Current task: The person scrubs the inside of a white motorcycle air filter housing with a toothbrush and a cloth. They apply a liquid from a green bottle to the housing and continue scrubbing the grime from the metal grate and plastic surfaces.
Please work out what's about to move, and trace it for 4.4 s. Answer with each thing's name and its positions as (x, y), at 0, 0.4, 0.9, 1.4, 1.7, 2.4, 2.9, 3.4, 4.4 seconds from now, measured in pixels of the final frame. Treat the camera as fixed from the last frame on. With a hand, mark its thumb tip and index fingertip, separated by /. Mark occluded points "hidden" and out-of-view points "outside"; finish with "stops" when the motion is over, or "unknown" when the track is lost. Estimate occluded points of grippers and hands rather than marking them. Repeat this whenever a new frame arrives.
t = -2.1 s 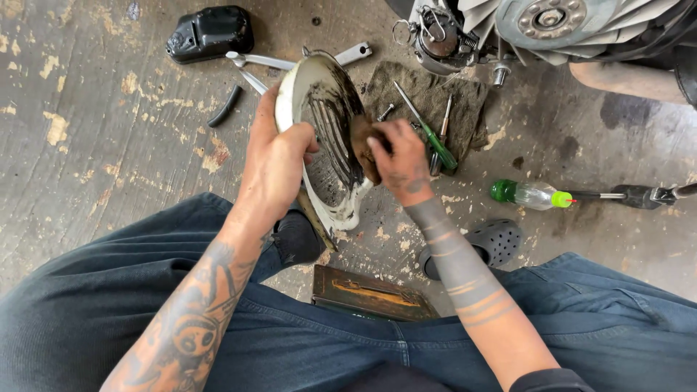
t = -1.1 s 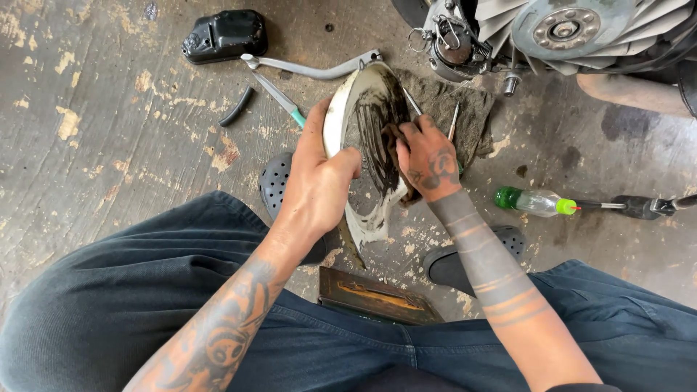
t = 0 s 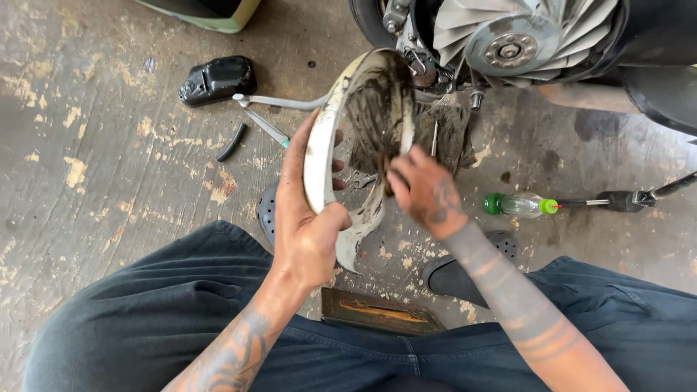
white round housing with grate: (357, 155) (369, 153) (375, 153) (403, 183) (399, 201) (394, 224) (395, 219) (377, 218) (391, 232)
brown cloth: (390, 174) (408, 183) (442, 187) (553, 134) (482, 100) (439, 108) (423, 179) (429, 171) (430, 158)
left hand: (347, 225)/(320, 118) (350, 252)/(320, 126) (315, 263)/(300, 125) (340, 270)/(339, 136) (345, 272)/(353, 152) (334, 245)/(342, 165) (343, 245)/(354, 168) (331, 241)/(338, 166) (349, 256)/(358, 179)
right hand: (388, 176)/(394, 164) (401, 136)/(410, 133) (448, 175)/(449, 166) (557, 117)/(573, 107) (463, 125)/(465, 111) (434, 131)/(431, 126) (446, 146)/(440, 137) (432, 190)/(425, 178) (432, 173)/(433, 164)

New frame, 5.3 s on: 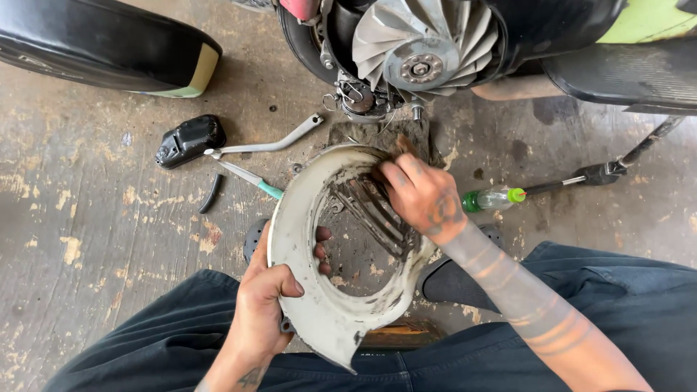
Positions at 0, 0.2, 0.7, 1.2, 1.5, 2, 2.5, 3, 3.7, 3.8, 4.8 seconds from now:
white round housing with grate: (348, 250) (340, 255) (339, 254) (358, 252) (352, 258) (331, 233) (344, 229) (345, 228) (345, 219) (343, 212) (280, 178)
brown cloth: (392, 161) (392, 163) (387, 178) (437, 185) (399, 197) (367, 197) (390, 210) (388, 227) (393, 231) (394, 236) (379, 271)
left hand: (292, 294)/(306, 210) (299, 294)/(308, 212) (305, 292)/(311, 214) (317, 293)/(323, 216) (315, 288)/(313, 217) (284, 286)/(277, 201) (306, 260)/(296, 195) (296, 248)/(287, 197) (292, 259)/(286, 200) (277, 253)/(275, 203) (170, 255)/(196, 173)
right hand: (395, 175)/(386, 166) (355, 183)/(343, 174) (343, 202)/(333, 190) (361, 180)/(357, 166) (319, 232)/(316, 222) (311, 299)/(292, 289) (313, 266)/(301, 257) (313, 283)/(300, 265) (304, 255)/(294, 236) (292, 249)/(282, 227) (373, 257)/(366, 238)

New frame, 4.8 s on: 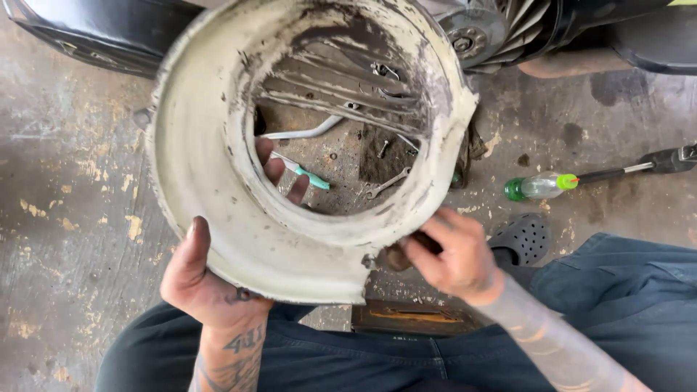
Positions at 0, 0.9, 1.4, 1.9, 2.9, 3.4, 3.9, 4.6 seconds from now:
white round housing with grate: (307, 150) (350, 178) (403, 224) (389, 228) (385, 239) (364, 224) (329, 186) (361, 211)
brown cloth: (405, 250) (423, 154) (455, 104) (448, 183) (447, 246) (431, 187) (410, 246) (451, 147)
left hand: (203, 220)/(227, 144) (306, 242)/(293, 157) (359, 257)/(361, 186) (337, 242)/(340, 184) (345, 269)/(358, 201) (326, 282)/(333, 192) (281, 265)/(275, 162) (320, 311)/(315, 191)
right hand: (400, 237)/(392, 217) (432, 153)/(434, 142) (427, 131)/(422, 121) (446, 185)/(441, 175) (443, 217)/(438, 209) (422, 201)/(424, 200) (421, 233)/(423, 228) (438, 199)/(429, 167)

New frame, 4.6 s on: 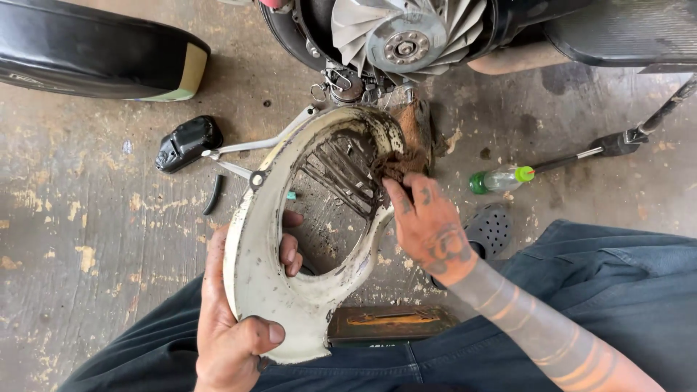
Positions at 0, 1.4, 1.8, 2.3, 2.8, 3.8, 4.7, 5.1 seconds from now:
white round housing with grate: (310, 231) (303, 209) (314, 204) (335, 223) (337, 227) (331, 219) (269, 297) (267, 313)
brown cloth: (405, 152) (351, 255) (457, 193) (408, 147) (398, 194) (396, 193) (437, 316) (414, 302)
left hand: (271, 342)/(262, 214) (267, 323)/(253, 192) (249, 310)/(268, 197) (289, 318)/(291, 198) (282, 316)/(289, 199) (283, 321)/(286, 205) (134, 360)/(139, 280) (169, 326)/(112, 267)
right hand: (399, 205)/(386, 174) (367, 244)/(353, 223) (479, 179)/(461, 150) (373, 169)/(369, 153) (406, 190)/(411, 166) (404, 186)/(411, 174) (429, 274)/(424, 265) (418, 268)/(406, 248)

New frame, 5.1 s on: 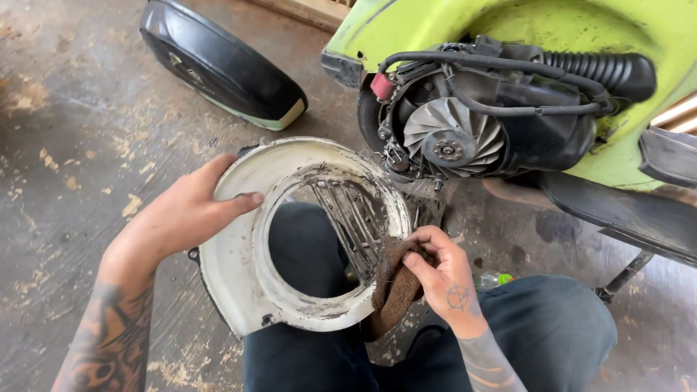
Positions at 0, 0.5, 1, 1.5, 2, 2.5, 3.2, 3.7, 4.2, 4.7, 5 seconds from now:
brown cloth: (395, 285) (430, 266) (342, 189) (364, 245) (351, 195) (364, 243) (332, 186) (362, 204) (357, 201) (329, 187) (366, 216)
left hand: (254, 197)/(232, 161) (291, 167)/(271, 152) (278, 175)/(267, 155) (288, 168)/(283, 151) (293, 168)/(287, 150) (292, 172)/(287, 158) (289, 168)/(287, 156) (291, 169)/(288, 159) stops
right hand: (408, 260)/(404, 242) (449, 246)/(445, 225) (340, 184)/(337, 180) (370, 247)/(366, 239) (352, 196)/(346, 187) (368, 246)/(370, 239) (335, 177)/(336, 176) (362, 195)/(365, 196) (358, 188)/(361, 189) (337, 174)/(339, 176) (374, 207)/(372, 203)

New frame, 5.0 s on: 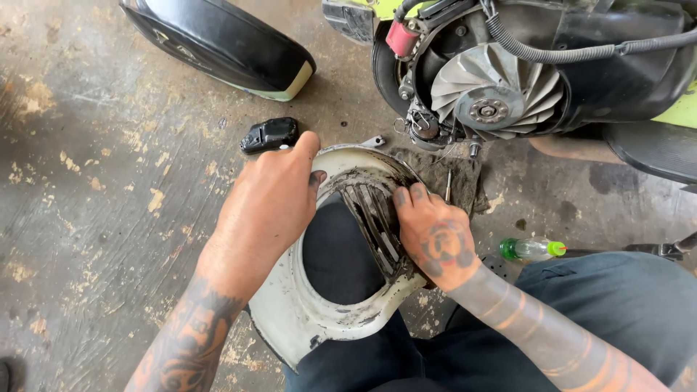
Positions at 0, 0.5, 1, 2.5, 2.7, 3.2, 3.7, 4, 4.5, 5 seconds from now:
white round housing with grate: (335, 253) (337, 251) (340, 244) (333, 249) (332, 249) (339, 242) (344, 236) (344, 235) (332, 240) (331, 241)
brown cloth: (399, 212) (441, 217) (409, 222) (391, 216) (395, 240) (404, 232) (411, 225) (402, 218) (385, 210) (385, 214)
left hand: (312, 177)/(304, 161) (313, 177)/(303, 163) (311, 174)/(303, 160) (306, 176)/(304, 154) (306, 174)/(302, 158) (297, 176)/(293, 158) (299, 177)/(295, 162) (296, 177)/(295, 161) (291, 173)/(285, 161) (288, 176)/(282, 165)
right hand: (407, 200)/(404, 196) (329, 191)/(329, 189) (417, 195)/(410, 184) (399, 213)/(398, 201) (408, 239)/(407, 226) (410, 241)/(410, 221) (422, 234)/(418, 214) (411, 228)/(405, 207) (395, 216)/(385, 199) (396, 218)/(387, 201)

